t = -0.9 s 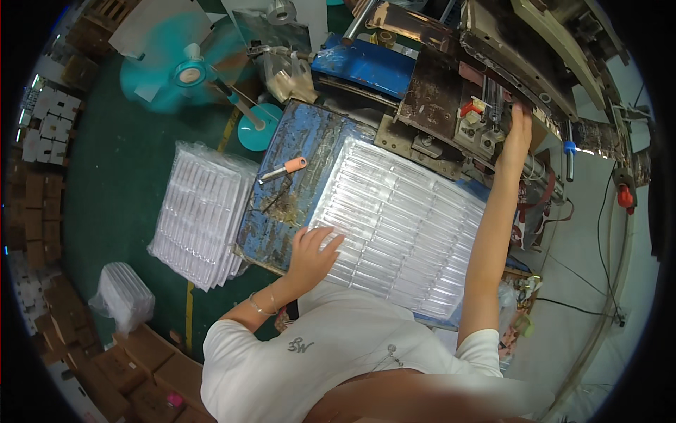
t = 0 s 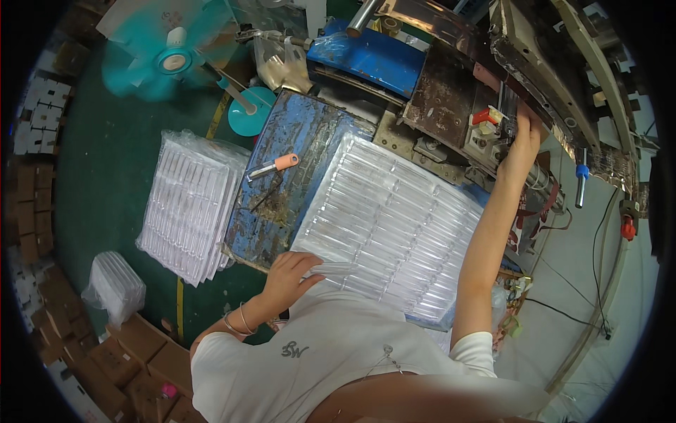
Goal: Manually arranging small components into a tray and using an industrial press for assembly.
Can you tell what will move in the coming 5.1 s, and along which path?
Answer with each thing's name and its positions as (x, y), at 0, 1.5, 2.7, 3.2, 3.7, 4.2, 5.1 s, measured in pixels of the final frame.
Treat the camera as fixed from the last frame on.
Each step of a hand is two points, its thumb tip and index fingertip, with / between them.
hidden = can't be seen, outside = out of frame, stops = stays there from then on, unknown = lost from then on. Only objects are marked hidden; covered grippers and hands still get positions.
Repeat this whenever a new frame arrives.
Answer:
clear plastic tube: (334, 269) (362, 255) (348, 278) (371, 275) (502, 219) (520, 155) (496, 115)
clear plastic tube: (510, 111) (514, 115) (588, 294) (588, 294) (607, 271) (605, 340) (428, 306)
left hand: (320, 279)/(319, 264) (349, 267)/(346, 251) (347, 285)/(350, 271) (363, 279)/(373, 265) (476, 162)/(491, 137) (480, 208)/(504, 204) (379, 261)/(378, 247)
right hand: (522, 108)/(522, 99) (524, 114)/(520, 105) (363, 287)/(358, 274) (382, 294)/(377, 273) (506, 231)/(506, 213) (527, 164)/(526, 148) (508, 110)/(508, 103)

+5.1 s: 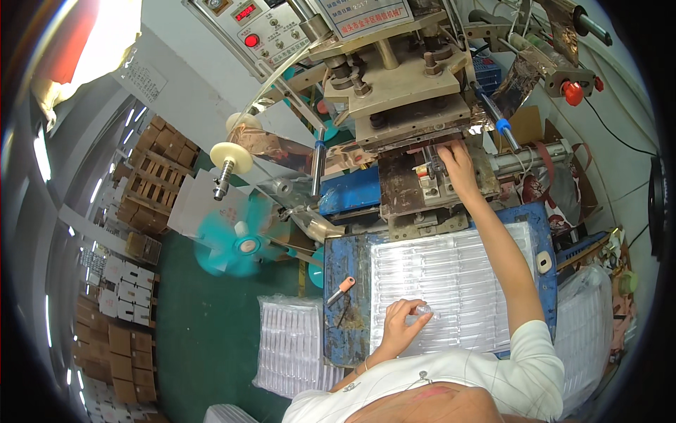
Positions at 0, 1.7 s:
clear plastic tube: (424, 310) (453, 331)
left hand: (430, 315)/(423, 306) (465, 332)/(476, 318)

